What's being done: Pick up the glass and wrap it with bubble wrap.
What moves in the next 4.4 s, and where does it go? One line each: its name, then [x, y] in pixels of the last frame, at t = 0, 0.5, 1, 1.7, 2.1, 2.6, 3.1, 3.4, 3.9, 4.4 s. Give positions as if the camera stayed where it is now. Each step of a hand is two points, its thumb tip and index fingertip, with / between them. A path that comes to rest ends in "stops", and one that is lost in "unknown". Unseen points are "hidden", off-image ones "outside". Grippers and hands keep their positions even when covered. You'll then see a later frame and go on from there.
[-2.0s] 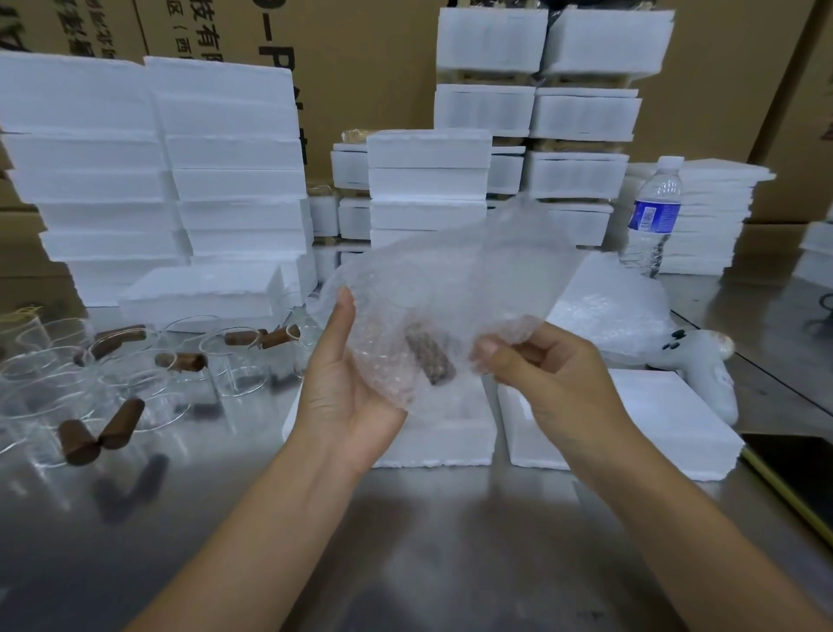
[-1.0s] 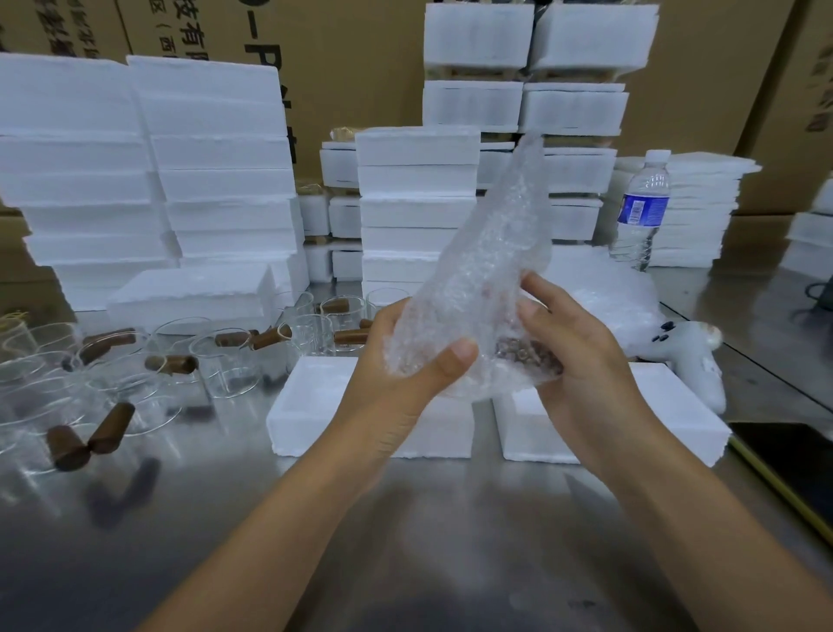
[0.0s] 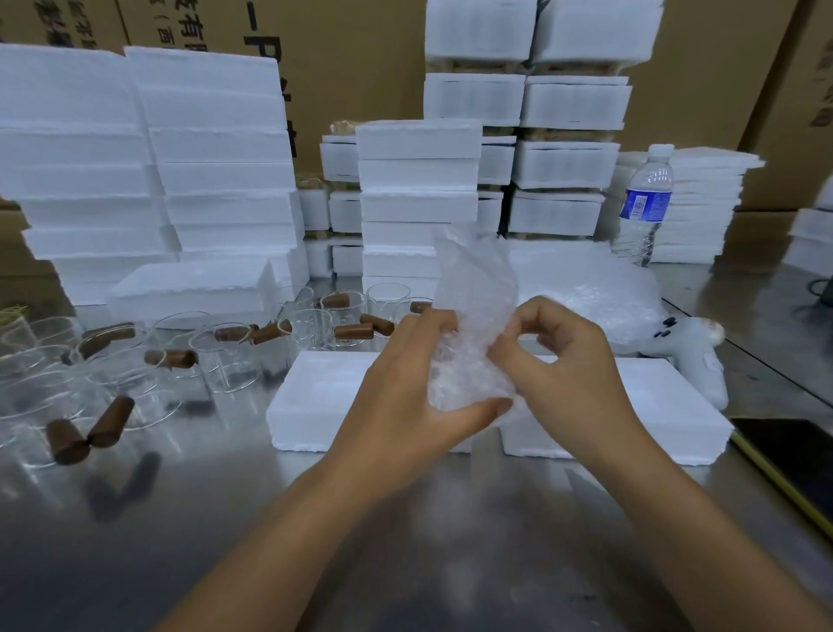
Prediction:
glass cup with wooden handle: [466, 367] [465, 369] [464, 375] [454, 373] [484, 376] [479, 353] [570, 352] [515, 374] [506, 382] [500, 376]
bubble wrap sheet: [471, 332] [475, 334] [471, 357] [452, 366] [483, 371] [482, 351] [573, 352] [517, 372] [509, 380] [504, 374]
white foam box base: [631, 409] [631, 409] [631, 409] [631, 409] [631, 409] [631, 409] [592, 419] [556, 424] [542, 424] [543, 415]
white foam box lid: [358, 401] [358, 401] [358, 401] [358, 401] [358, 401] [358, 401] [358, 401] [358, 401] [358, 401] [327, 404]
left hand: [516, 399]/[481, 323] [511, 402]/[485, 326] [517, 417]/[494, 310] [509, 415]/[468, 308] [534, 420]/[494, 315] [536, 398]/[440, 281] [550, 466]/[563, 426] [509, 442]/[509, 419] [501, 420]/[483, 406] [447, 389]/[437, 364]
right hand: [479, 337]/[497, 337] [487, 335]/[483, 315] [462, 349]/[482, 336] [454, 357]/[453, 367] [475, 346]/[494, 320] [534, 295]/[523, 327] [637, 296]/[627, 322] [555, 327]/[551, 348] [532, 352]/[550, 358] [613, 366]/[612, 347]

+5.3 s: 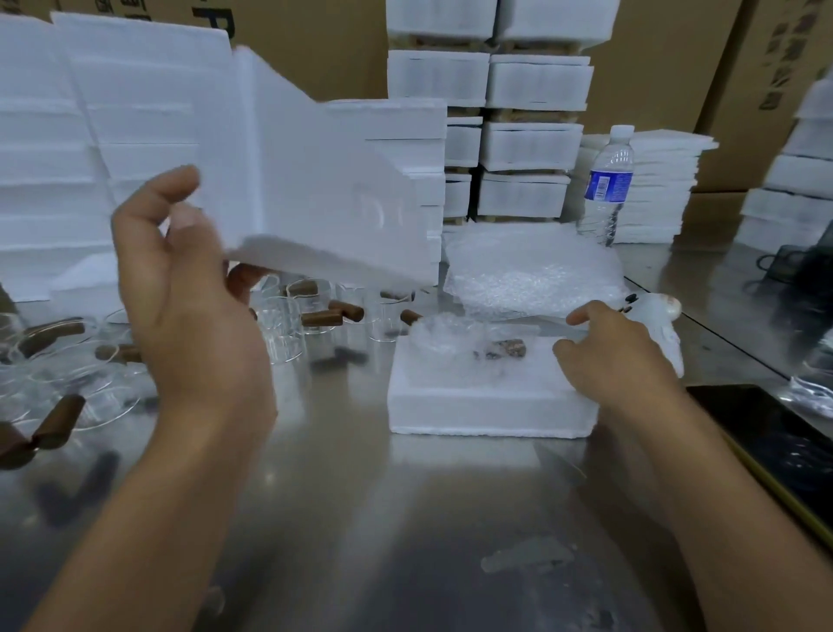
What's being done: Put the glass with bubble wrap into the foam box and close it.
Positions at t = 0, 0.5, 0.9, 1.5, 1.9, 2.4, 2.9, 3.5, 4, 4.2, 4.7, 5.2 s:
white foam box base: [493, 386] [472, 409] [472, 409] [472, 409] [472, 409] [448, 409] [442, 394] [424, 352] hidden hidden hidden [391, 84]
white foam box lid: [312, 182] [464, 289] [475, 321] [477, 340] [476, 342] [450, 339] [439, 323] [417, 267] hidden hidden hidden [394, 43]
left hand: [186, 205]/[201, 173] [355, 313]/[370, 283] [376, 300]/[387, 324] [389, 323]/[393, 285] [390, 319]/[394, 288] [383, 326]/[362, 315] [370, 327]/[376, 319] [286, 317]/[337, 306] unknown
right hand: [564, 333]/[570, 315] [595, 233]/[542, 251] [541, 278]/[528, 290] [536, 295]/[534, 308] [538, 291]/[526, 310] [514, 324]/[500, 334] [513, 309]/[480, 325] [516, 288]/[488, 291] unknown

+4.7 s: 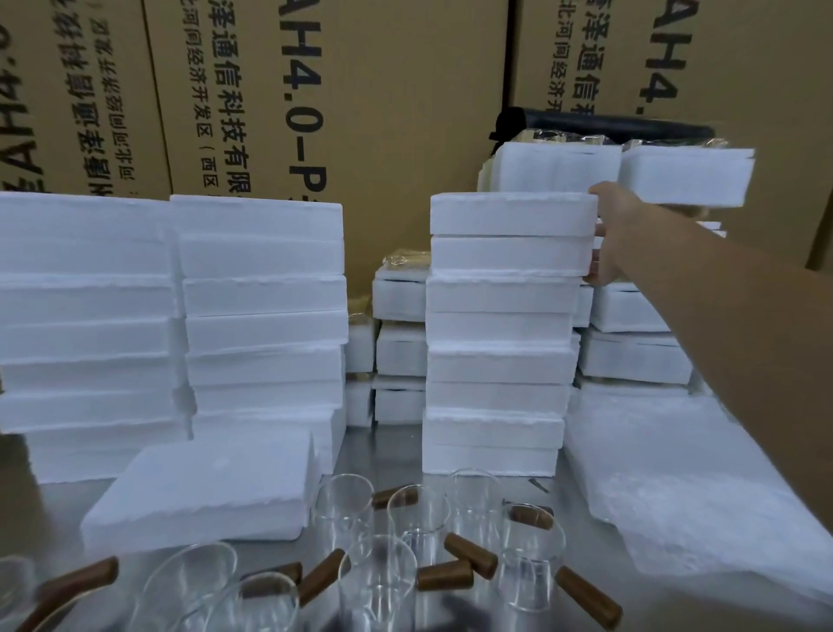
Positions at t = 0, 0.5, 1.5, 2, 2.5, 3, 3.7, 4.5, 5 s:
white foam box lid: [206, 482] [206, 482] hidden hidden hidden [220, 466] hidden hidden hidden

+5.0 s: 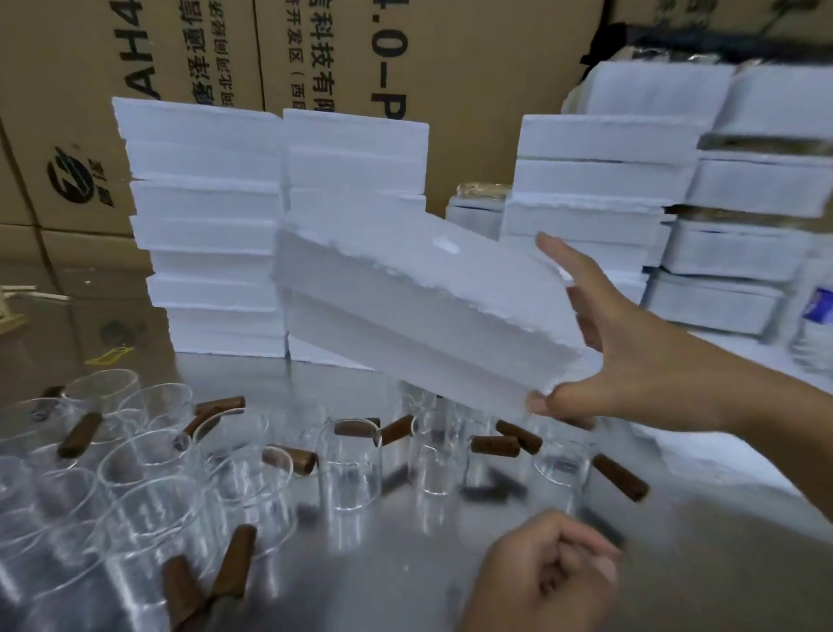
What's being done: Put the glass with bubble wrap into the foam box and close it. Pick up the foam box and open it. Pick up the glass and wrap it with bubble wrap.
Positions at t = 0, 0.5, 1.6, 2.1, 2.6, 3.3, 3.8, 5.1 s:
white foam box lid: hidden [735, 565] [508, 532] outside outside [400, 630] stops
white foam box base: hidden outside [729, 631] [753, 631] outside outside stops
glass cup with wooden handle: [564, 459] [564, 459] [564, 459] [564, 459] [564, 459] [564, 459] [575, 453] [593, 439]

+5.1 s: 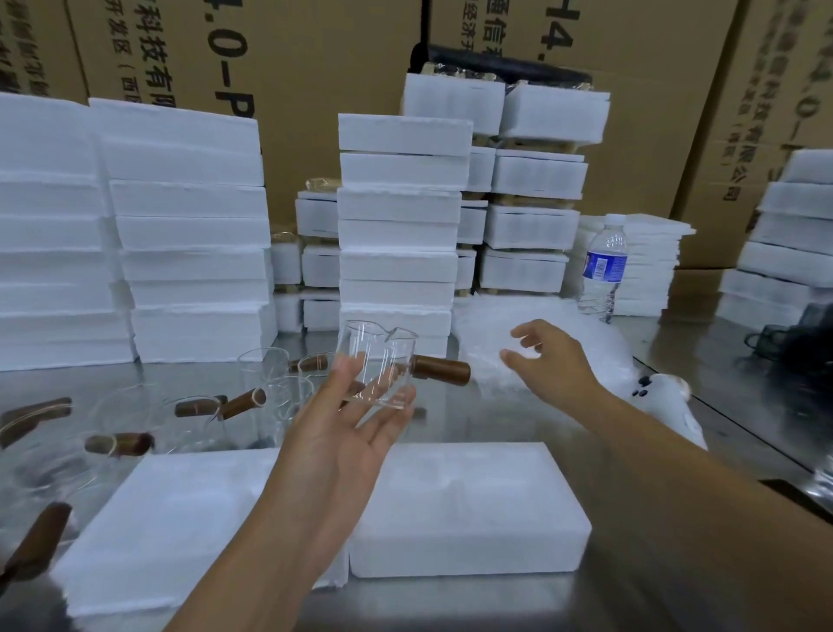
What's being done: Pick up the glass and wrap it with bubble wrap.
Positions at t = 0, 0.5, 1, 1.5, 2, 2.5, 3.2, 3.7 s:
glass cup with wooden handle: [377, 364] [377, 361] [370, 364] [314, 332] [314, 338] [420, 399] [484, 346] [517, 324]
bubble wrap sheet: [540, 339] [540, 339] [540, 347] [488, 372] [436, 489] [432, 502] [427, 473] [420, 448]
left hand: [348, 357]/[378, 350] [350, 354]/[381, 346] [344, 356]/[372, 348] [273, 329]/[335, 323] [282, 322]/[329, 320] [410, 394]/[416, 355] [431, 453]/[420, 412] [418, 413]/[419, 426]
right hand: [497, 348]/[509, 334] [498, 372]/[500, 379] [492, 378]/[492, 382] [406, 357]/[406, 364] [399, 446]/[401, 428] [461, 416]/[444, 406] [520, 377]/[503, 358] [530, 368]/[519, 374]

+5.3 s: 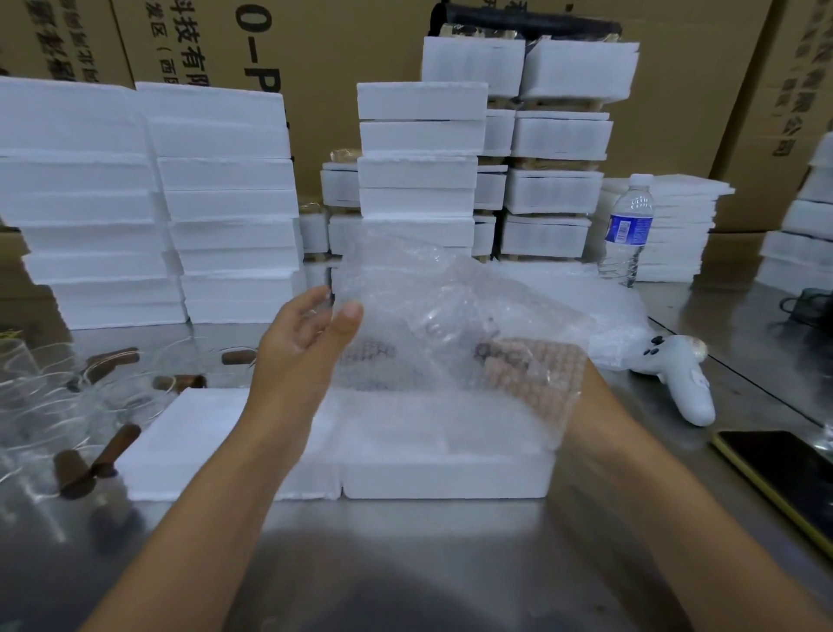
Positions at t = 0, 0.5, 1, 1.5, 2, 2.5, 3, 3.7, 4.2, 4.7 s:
glass cup with wooden handle: hidden [416, 338] [359, 338] [351, 340] [407, 361] [379, 337] [406, 347] [425, 377] [441, 398] [431, 390]
bubble wrap sheet: [456, 339] [465, 360] [421, 338] [416, 326] [482, 349] [446, 309] [449, 305] [443, 328] [468, 357] [448, 362]
left hand: [362, 308]/[338, 282] [405, 338]/[413, 316] [347, 309]/[390, 303] [335, 311]/[370, 297] [408, 361]/[426, 331] [365, 312]/[380, 289] [425, 352]/[375, 300] [467, 412]/[429, 347] [491, 433]/[461, 346] [479, 419]/[426, 332]

